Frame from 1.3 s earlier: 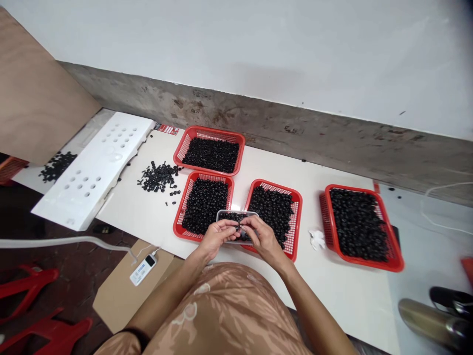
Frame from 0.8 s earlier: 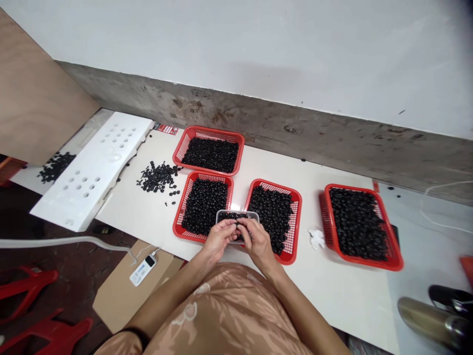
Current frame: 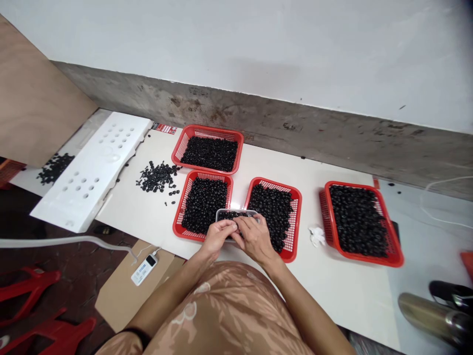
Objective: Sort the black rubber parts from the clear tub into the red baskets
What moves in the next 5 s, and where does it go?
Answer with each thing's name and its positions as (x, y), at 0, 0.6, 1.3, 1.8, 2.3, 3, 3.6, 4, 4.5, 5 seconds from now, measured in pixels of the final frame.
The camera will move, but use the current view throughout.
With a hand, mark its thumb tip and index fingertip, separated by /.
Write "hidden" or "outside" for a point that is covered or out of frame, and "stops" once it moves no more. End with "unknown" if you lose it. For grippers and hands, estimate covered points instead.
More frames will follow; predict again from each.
left hand: (237, 226)/(239, 227) (237, 230)/(240, 234) (239, 227)/(242, 229) (236, 226)/(240, 229) (234, 223)/(238, 227) (235, 228)/(238, 233) (235, 226)/(239, 229) (237, 229)/(241, 230) (239, 231)/(243, 235) (242, 231)/(245, 235)
right hand: (233, 229)/(232, 221) (234, 234)/(230, 224) (235, 231)/(232, 218) (243, 227)/(236, 223) (232, 228)/(233, 219) (233, 229)/(238, 230) (235, 230)/(233, 219) (236, 231)/(235, 221) (236, 235)/(233, 226) (239, 236)/(237, 228)

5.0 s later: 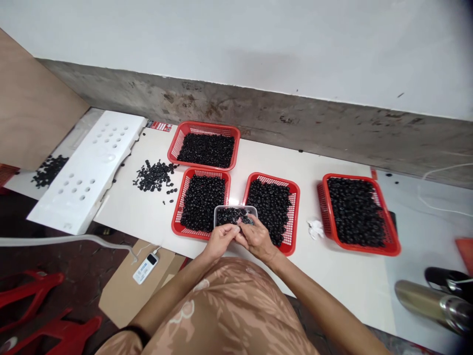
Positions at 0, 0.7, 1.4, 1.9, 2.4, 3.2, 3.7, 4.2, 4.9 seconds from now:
handful of small black rubber parts: (239, 227) hidden hidden (230, 221) (232, 224) (232, 223) (231, 224) (235, 222) (222, 221)
left hand: (239, 227)/(243, 232) (227, 220)/(226, 218) (231, 221)/(230, 219) (224, 220)/(222, 217) (222, 219)/(224, 218) (231, 222)/(231, 218) (229, 226)/(229, 212) (231, 223)/(233, 214) (222, 219)/(222, 217)
right hand: (237, 232)/(235, 225) (250, 220)/(249, 223) (236, 222)/(238, 223) (237, 221)/(234, 222) (236, 222)/(235, 223) (236, 220)/(234, 222) (236, 223)/(233, 225) (243, 221)/(235, 211) (239, 219)/(239, 222)

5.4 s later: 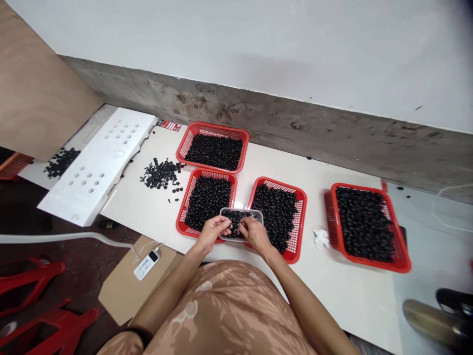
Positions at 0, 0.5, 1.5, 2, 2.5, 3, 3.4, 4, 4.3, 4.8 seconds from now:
handful of small black rubber parts: (233, 226) (239, 227) (241, 226) (242, 224) (240, 226) (241, 226) (241, 226) (243, 229) (248, 223) (242, 224)
left hand: (231, 221)/(231, 222) (239, 225)/(240, 227) (241, 226)/(241, 229) (240, 228)/(242, 223) (241, 229)/(239, 214) (241, 226)/(243, 222) (241, 226)/(244, 228) (244, 233)/(246, 239) (241, 227)/(242, 224) (229, 224)/(229, 222)
right hand: (242, 225)/(241, 223) (244, 229)/(238, 224) (246, 226)/(238, 222) (249, 222)/(242, 221) (244, 227)/(236, 223) (241, 230)/(237, 218) (238, 229)/(236, 220) (240, 236)/(236, 228) (253, 218)/(253, 212) (249, 220)/(247, 222)

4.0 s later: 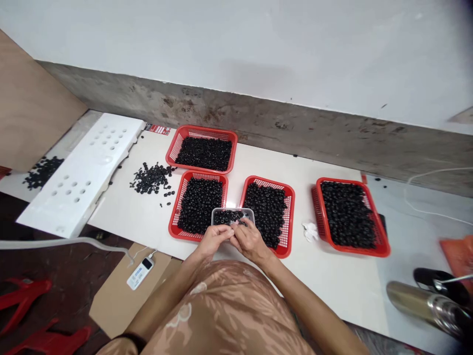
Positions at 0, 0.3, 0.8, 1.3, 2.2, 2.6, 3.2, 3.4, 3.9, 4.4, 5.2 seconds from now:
left hand: (234, 232)/(237, 237) (231, 226)/(233, 223) (221, 224)/(221, 222) (228, 224)/(228, 221) (229, 225)/(230, 224) (231, 224)/(233, 225) (230, 225)/(229, 221) (231, 227)/(228, 222) (227, 221)/(226, 217) (225, 223)/(226, 220) (232, 226)/(234, 225)
right hand: (231, 235)/(227, 227) (243, 216)/(243, 210) (241, 218)/(239, 221) (231, 224)/(228, 220) (236, 225)/(235, 225) (234, 225)/(231, 225) (239, 222)/(235, 223) (236, 224)/(231, 223) (243, 220)/(240, 222) (235, 222)/(234, 222) (237, 223)/(233, 222)

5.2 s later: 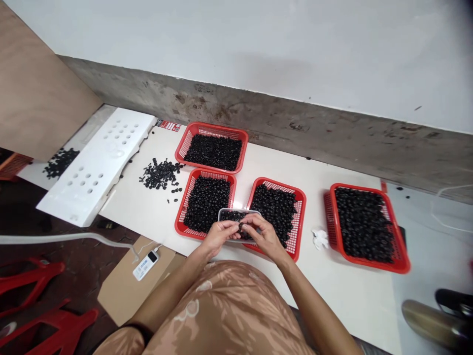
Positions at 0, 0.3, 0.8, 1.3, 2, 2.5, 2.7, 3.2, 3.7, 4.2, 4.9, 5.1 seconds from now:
left hand: (240, 228)/(242, 227) (240, 230)/(239, 218) (240, 232)/(239, 217) (240, 227)/(240, 222) (240, 227)/(242, 229) (238, 226)/(240, 231) (238, 228)/(239, 236) (245, 233)/(246, 240) (234, 227)/(237, 227) (243, 230)/(243, 232) (232, 224)/(232, 221) (232, 224)/(231, 221)
right hand: (245, 225)/(241, 224) (247, 225)/(242, 224) (244, 227)/(238, 225) (240, 231)/(237, 221) (244, 228)/(237, 224) (234, 229)/(236, 224) (235, 230)/(236, 225) (239, 238)/(241, 237) (274, 207)/(277, 201) (254, 225)/(250, 225) (240, 225)/(238, 224) (239, 224)/(238, 224)

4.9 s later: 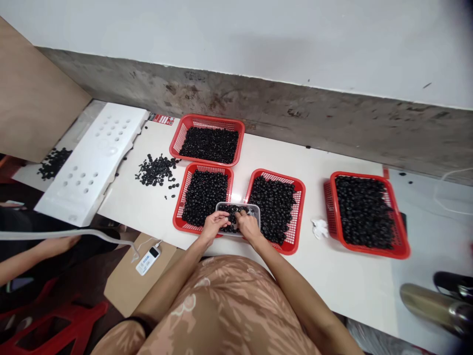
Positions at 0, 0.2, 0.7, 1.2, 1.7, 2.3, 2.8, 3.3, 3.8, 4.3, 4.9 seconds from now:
handful of small black rubber parts: (230, 219) (230, 218) (236, 220) (238, 220) (239, 222) (237, 223) (238, 222) (238, 216) (236, 218) (233, 219) (239, 221)
left hand: (229, 218)/(229, 215) (229, 218)/(228, 215) (235, 221)/(236, 215) (236, 218)/(238, 220) (238, 224)/(239, 211) (233, 219)/(231, 217) (238, 223)/(235, 219) (238, 219)/(239, 215) (231, 214)/(230, 212) (227, 216)/(229, 214) (240, 222)/(242, 223)
right hand: (238, 218)/(236, 217) (237, 217)/(236, 218) (241, 221)/(239, 222) (242, 221)/(238, 220) (244, 224)/(241, 225) (241, 225)/(239, 227) (242, 226)/(240, 230) (238, 219)/(240, 217) (243, 216)/(241, 220) (237, 216)/(236, 215) (242, 222)/(234, 219)

